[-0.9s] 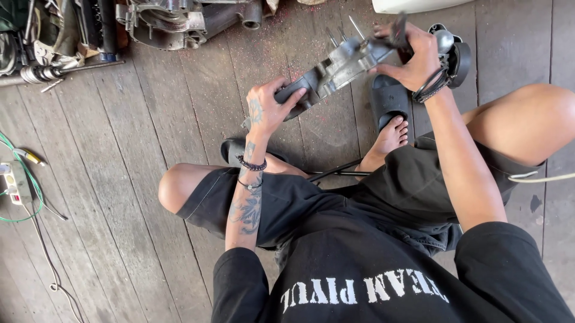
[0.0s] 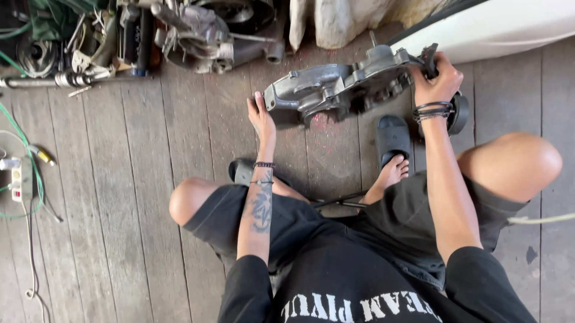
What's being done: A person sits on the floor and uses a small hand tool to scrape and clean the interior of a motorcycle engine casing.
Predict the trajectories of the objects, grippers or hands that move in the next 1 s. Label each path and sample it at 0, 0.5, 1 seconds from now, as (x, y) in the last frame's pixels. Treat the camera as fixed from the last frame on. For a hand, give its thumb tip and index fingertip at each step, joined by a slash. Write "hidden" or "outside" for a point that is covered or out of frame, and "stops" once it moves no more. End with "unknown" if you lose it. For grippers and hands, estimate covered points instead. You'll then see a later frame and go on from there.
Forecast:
left hand: (258, 96)/(264, 100) (287, 81)/(276, 89) (285, 76)/(275, 94)
right hand: (411, 64)/(424, 59) (403, 57)/(420, 60) (384, 56)/(394, 58)

